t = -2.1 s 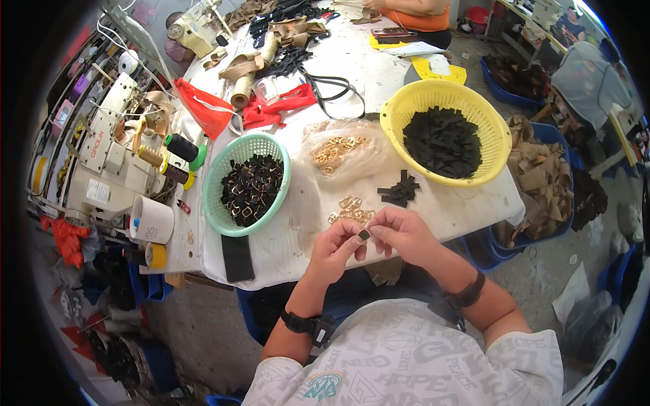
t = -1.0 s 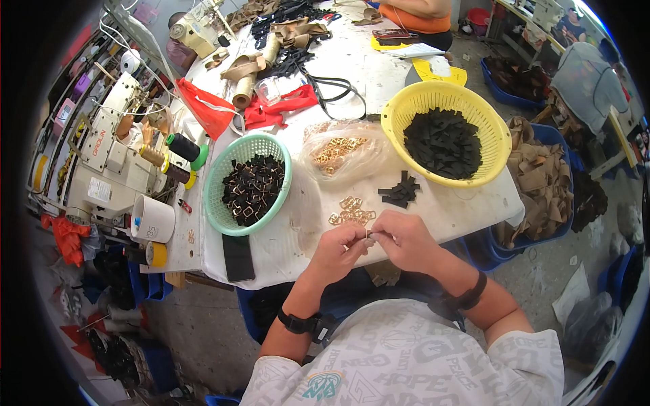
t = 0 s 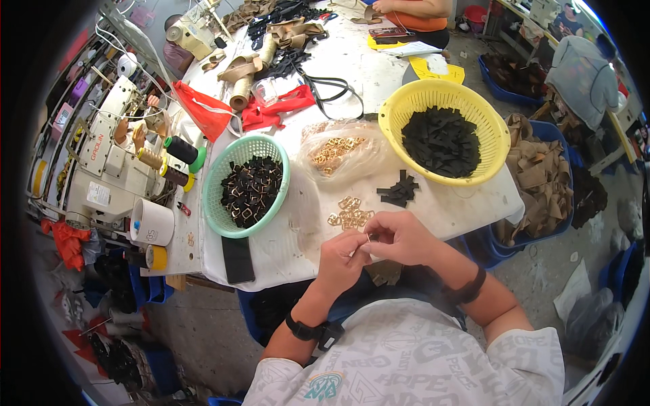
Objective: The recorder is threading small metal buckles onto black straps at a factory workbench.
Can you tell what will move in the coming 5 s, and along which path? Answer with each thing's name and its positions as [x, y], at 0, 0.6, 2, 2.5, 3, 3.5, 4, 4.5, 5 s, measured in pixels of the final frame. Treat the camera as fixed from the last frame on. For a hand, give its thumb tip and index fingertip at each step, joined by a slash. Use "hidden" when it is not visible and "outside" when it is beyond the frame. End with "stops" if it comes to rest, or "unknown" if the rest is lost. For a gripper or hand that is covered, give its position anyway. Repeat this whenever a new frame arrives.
gold buckle with black strap: [367, 238] [379, 248] [361, 237] hidden hidden hidden hidden hidden hidden
left hand: [369, 245]/[370, 245] [377, 252]/[380, 251] [361, 244]/[362, 244] [276, 202]/[277, 200] [239, 186]/[237, 189] [234, 197]/[232, 197] [330, 212]/[328, 211] [344, 204]/[342, 199] [348, 197]/[343, 195]
right hand: [367, 249]/[370, 238] [373, 259]/[379, 246] [365, 233]/[368, 234] [383, 207]/[388, 206] [400, 201]/[404, 203] [403, 199]/[407, 201] [414, 194]/[415, 197] stops

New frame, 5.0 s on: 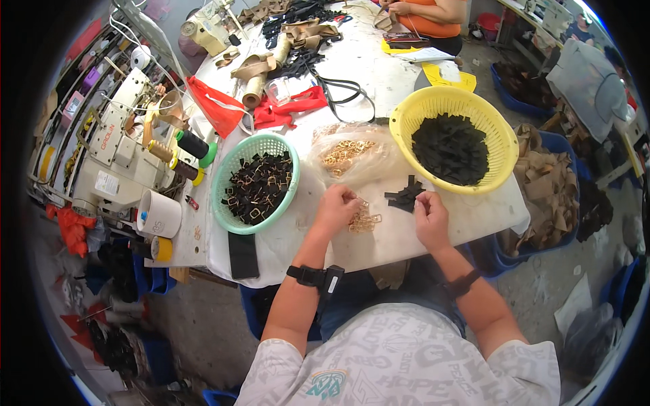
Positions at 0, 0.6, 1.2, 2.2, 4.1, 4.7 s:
small gold buckle: [361, 204] [355, 208] [370, 220] [372, 224] [357, 222] [367, 225]
short black strap: hidden hidden hidden hidden [416, 198] [380, 220]
left hand: [357, 199]/[352, 197] [353, 209]/[356, 205] [361, 220]/[364, 213] [367, 226]/[369, 224] [355, 222]/[358, 223] [362, 227]/[365, 226]
right hand: [419, 203]/[419, 200] [417, 205]/[419, 204] [378, 224]/[377, 225] [378, 226]/[375, 230] [416, 201]/[420, 196] [389, 219]/[386, 220]

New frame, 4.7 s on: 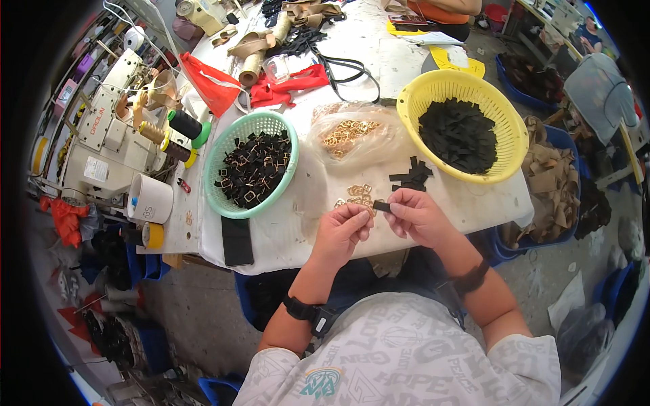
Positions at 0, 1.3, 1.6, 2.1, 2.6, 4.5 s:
short black strap: [383, 206] [381, 214] [379, 221] [379, 215] [380, 215] [384, 209]
left hand: [364, 213]/[367, 212] [373, 221]/[374, 225] [367, 215]/[370, 220] [367, 214]/[370, 218] [370, 213]/[370, 217] [374, 210]/[375, 209]

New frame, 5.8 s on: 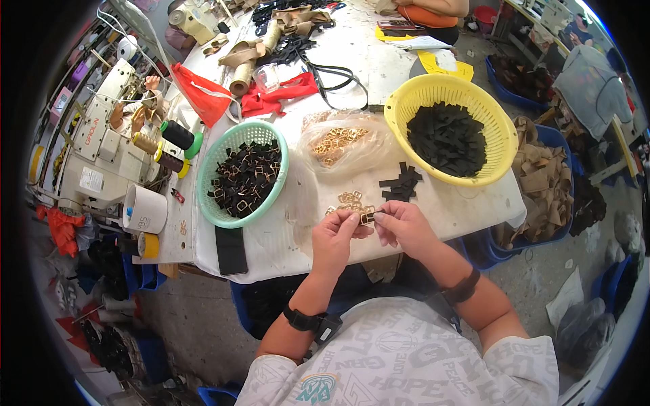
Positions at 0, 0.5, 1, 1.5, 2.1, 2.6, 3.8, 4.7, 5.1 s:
left hand: [354, 216]/[360, 214] [369, 230]/[366, 213] [370, 229]/[365, 216] [368, 230]/[365, 217] [372, 233]/[370, 219] [372, 233]/[372, 218] [365, 229]/[367, 222] [366, 226]/[367, 219] [366, 213]/[368, 208]
right hand: [378, 215]/[376, 220] [378, 218]/[376, 223] [381, 216]/[377, 223] [386, 214]/[380, 222] [379, 230]/[376, 225] [379, 227]/[381, 224] [379, 226]/[374, 228] [380, 224]/[374, 226] [378, 220]/[373, 216]

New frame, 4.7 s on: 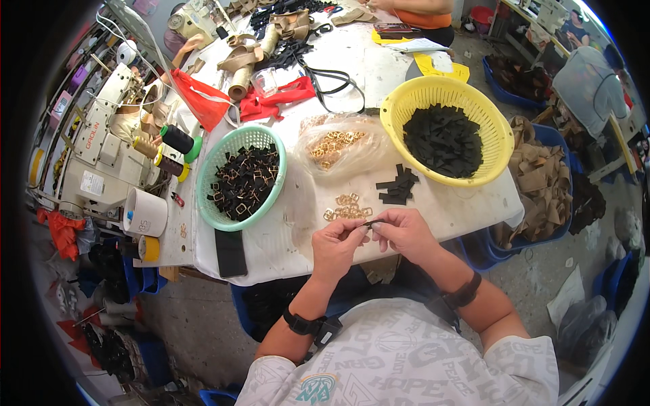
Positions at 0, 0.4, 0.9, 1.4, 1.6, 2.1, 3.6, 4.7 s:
right hand: [377, 226]/[371, 228] [374, 221]/[369, 218] [376, 211]/[374, 216] [383, 206]/[381, 211] [381, 210]/[380, 214] [381, 214]/[380, 216] [372, 216]/[372, 220] [375, 222]/[376, 222]

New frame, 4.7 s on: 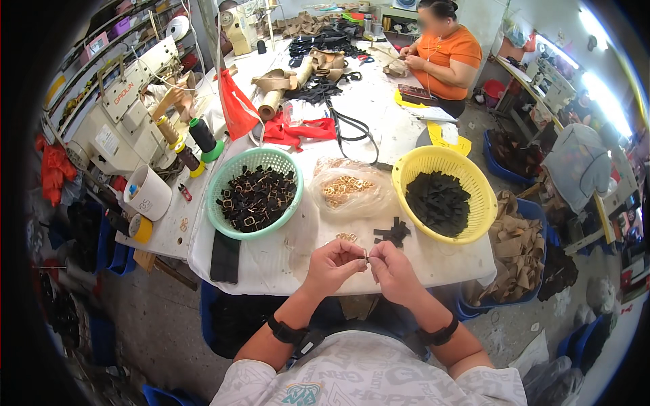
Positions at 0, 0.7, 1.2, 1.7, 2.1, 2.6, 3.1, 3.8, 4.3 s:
small gold buckle: [366, 258] [361, 257] [356, 269] [369, 270] [368, 261] [362, 257] hidden hidden hidden
left hand: [361, 261]/[360, 255] [359, 257]/[363, 261] [363, 268]/[362, 271] [366, 274]/[367, 272] [363, 266]/[366, 263] [361, 266]/[362, 265] [356, 256]/[360, 254] [273, 194]/[270, 190] [327, 247]/[322, 242]
right hand: [373, 259]/[373, 259] [372, 257]/[367, 252] [360, 270]/[364, 262] [365, 276]/[370, 267] [364, 268]/[371, 258] [370, 256]/[370, 259] [363, 253]/[365, 256] [401, 239]/[404, 246] [404, 240]/[404, 237]

